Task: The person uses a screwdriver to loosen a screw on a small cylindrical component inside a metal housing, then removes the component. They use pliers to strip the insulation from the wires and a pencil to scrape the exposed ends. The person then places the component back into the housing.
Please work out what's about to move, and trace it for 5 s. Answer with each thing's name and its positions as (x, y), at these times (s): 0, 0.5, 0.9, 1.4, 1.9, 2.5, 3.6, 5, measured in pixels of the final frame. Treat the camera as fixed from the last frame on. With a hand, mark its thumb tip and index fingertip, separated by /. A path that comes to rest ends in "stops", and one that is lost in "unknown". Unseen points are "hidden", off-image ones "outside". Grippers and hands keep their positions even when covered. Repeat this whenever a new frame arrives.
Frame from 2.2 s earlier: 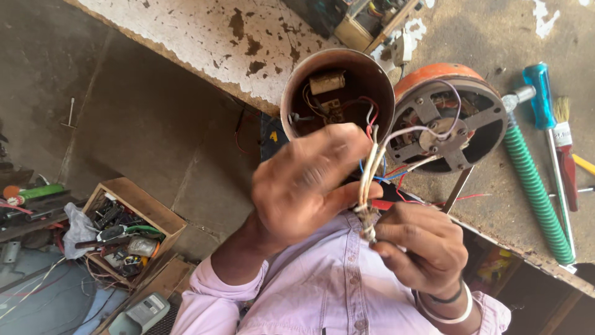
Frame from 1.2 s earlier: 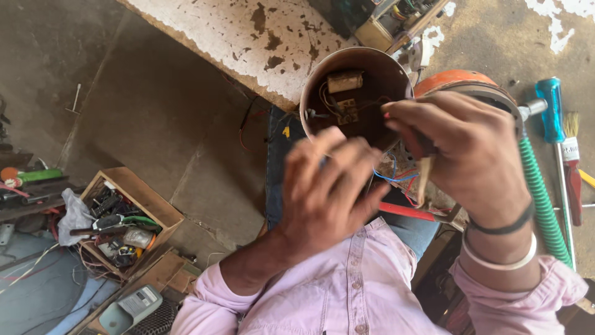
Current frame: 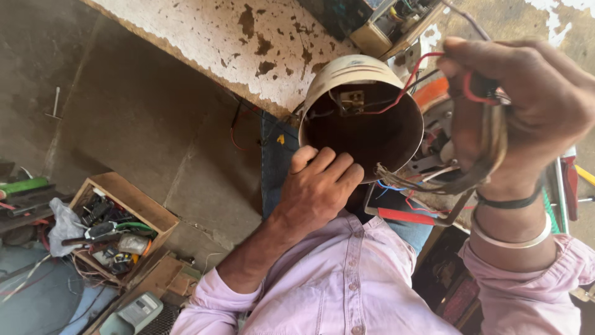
cylindrical metal housing: (361, 121) (361, 117) (356, 114) (356, 107) (353, 95) (353, 97) (347, 96) (345, 100)
bundle of wires: (491, 140) (506, 154) (528, 169) (554, 187) (541, 245) hidden (587, 175) (587, 175)
left hand: (354, 174)/(353, 175) (354, 173)/(355, 167) (358, 170)/(355, 169) (364, 161)/(355, 164) (376, 160)/(356, 157) (373, 158)/(355, 158) (325, 112)/(308, 95) (308, 109)/(300, 91)
right hand: (453, 76)/(447, 64) (456, 75)/(443, 63) (458, 112)/(443, 87) (506, 119)/(515, 107) (577, 164)/(571, 151) (532, 207)/(515, 192) outside (360, 93)/(347, 70)

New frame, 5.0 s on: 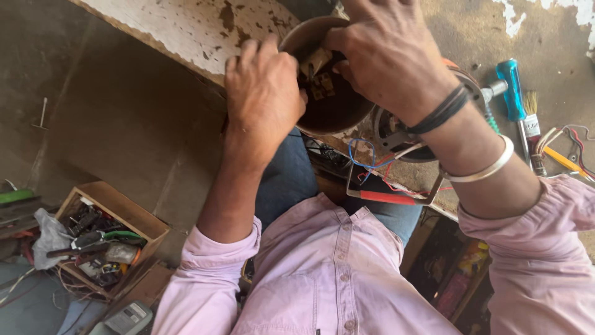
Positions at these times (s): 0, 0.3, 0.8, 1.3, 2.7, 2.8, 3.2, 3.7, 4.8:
cylindrical metal housing: (325, 79) (328, 75) (341, 75) (336, 67) (330, 77) stops
white cylindrical capacitor: (317, 61) (319, 55) (321, 74) (336, 94) (416, 230) (417, 234) (417, 237) (415, 236) (391, 186)
left hand: (291, 90)/(283, 72) (304, 93)/(289, 72) (300, 87)/(310, 61) (319, 92)/(325, 77) (392, 245)/(397, 202) (394, 250)/(399, 205) (393, 251)/(399, 210) (391, 257)/(394, 217) (382, 210)/(389, 166)
right hand: (338, 66)/(324, 45) (352, 69)/(350, 56) (340, 152)/(335, 135) (325, 118)/(336, 79) (397, 278)/(411, 199) (402, 277)/(414, 203) (403, 274)/(415, 207) (411, 282)/(409, 207) (409, 189)/(422, 173)

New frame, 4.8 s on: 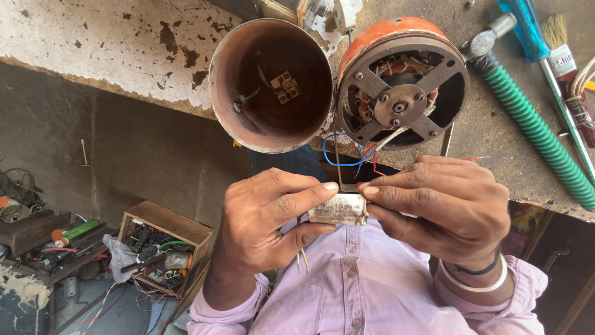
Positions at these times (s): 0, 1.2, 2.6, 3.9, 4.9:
white cylindrical capacitor: (337, 208) (359, 246) (410, 230) (495, 286) (396, 209)
wooden drawer of tools: hidden hidden outside outside (594, 290)
left hand: (338, 233)/(332, 186) (329, 260)/(360, 222) (404, 249)/(406, 205) (492, 298)/(500, 268) (388, 218)/(400, 192)
right hand: (366, 205)/(375, 186) (397, 247)/(391, 226) (574, 235)/(565, 226) outside/(502, 323) (534, 282)/(559, 275)

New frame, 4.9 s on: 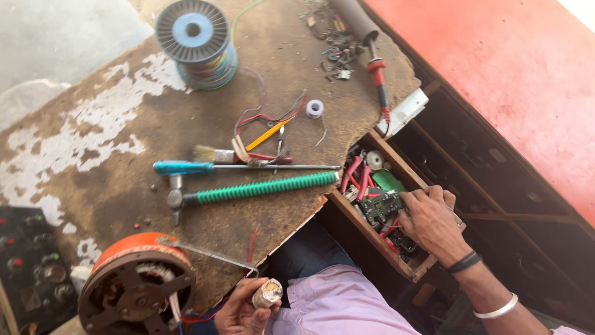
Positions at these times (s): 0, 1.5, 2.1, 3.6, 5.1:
white cylindrical capacitor: (268, 294) (224, 313) outside outside (192, 333)
red-handled cutting pliers: hidden (333, 315) (267, 281) (246, 302) (287, 224)
wooden drawer of tools: (386, 203) (325, 242) stops
left hand: (265, 309)/(261, 279) outside/(217, 302) outside/(205, 321) outside/(177, 332) outside/(203, 311)
right hand: (401, 215)/(402, 196) outside/(312, 300) (269, 295)/(236, 267) (248, 321)/(236, 303) (299, 211)/(269, 209)

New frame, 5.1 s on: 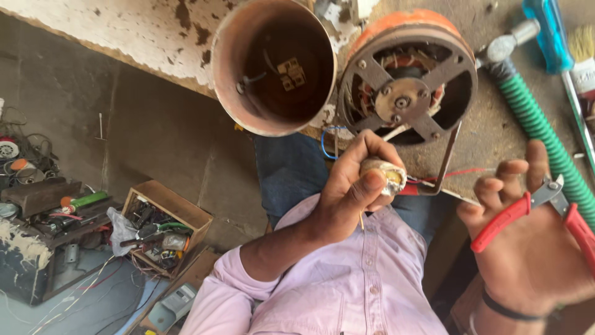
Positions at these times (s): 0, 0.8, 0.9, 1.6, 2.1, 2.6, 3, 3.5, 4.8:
white cylindrical capacitor: (384, 177) (371, 214) (371, 214) (376, 216) (363, 197) (360, 192) (363, 192) (370, 182) (377, 201)
red-handled cutting pliers: (544, 205) (410, 214) (413, 208) (406, 212) (395, 220) (397, 220) (410, 214) (367, 236) (375, 236)
left hand: (371, 177)/(393, 165) (359, 191)/(365, 188) (361, 194)/(362, 189) (366, 188)/(362, 192) (362, 147)/(365, 185) (372, 145)/(373, 193) (364, 143)/(369, 188) (353, 140)/(366, 167) (367, 169)/(372, 175)
right hand: outside/(539, 165) (416, 210)/(411, 164) (430, 206)/(431, 159) (390, 214)/(399, 170) (362, 237)/(376, 225) (379, 254)/(380, 253) (409, 248)/(375, 208) (376, 272)/(341, 239) (367, 246)/(359, 255)

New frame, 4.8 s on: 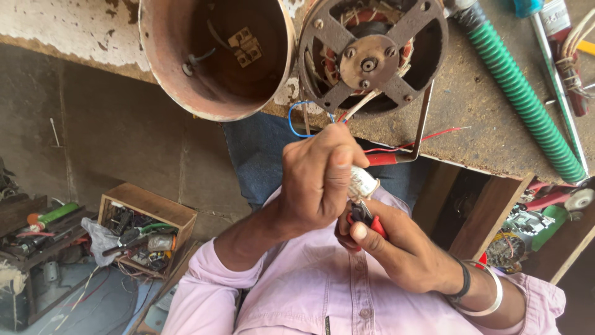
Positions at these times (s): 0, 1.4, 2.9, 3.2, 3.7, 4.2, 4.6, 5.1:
bundle of wires: (572, 58) (572, 58) (572, 58) (572, 58) (572, 58) (572, 58) (572, 58) outside
white cylindrical capacitor: (361, 182) (345, 148) (354, 151) (352, 149) (344, 141) (350, 152) (358, 143) (319, 134)
red-handled cutting pliers: (363, 219) (522, 137) (428, 167) (426, 165) (469, 134) (489, 130) stops
yellow pencil: (586, 47) (586, 47) (586, 47) (586, 47) (586, 47) (586, 47) (586, 47) outside
left hand: (347, 150)/(354, 155) (305, 123)/(347, 147) (363, 178)/(370, 154) (357, 175)/(370, 165) (347, 166)/(358, 154) (341, 166)/(358, 157) (350, 155)/(368, 135) (312, 147)/(326, 115)
right hand: (356, 230)/(349, 239) (553, 174)/(493, 121) (398, 159)/(434, 125) (397, 157)/(433, 124) (452, 142)/(488, 92) (485, 136)/(520, 109) outside outside

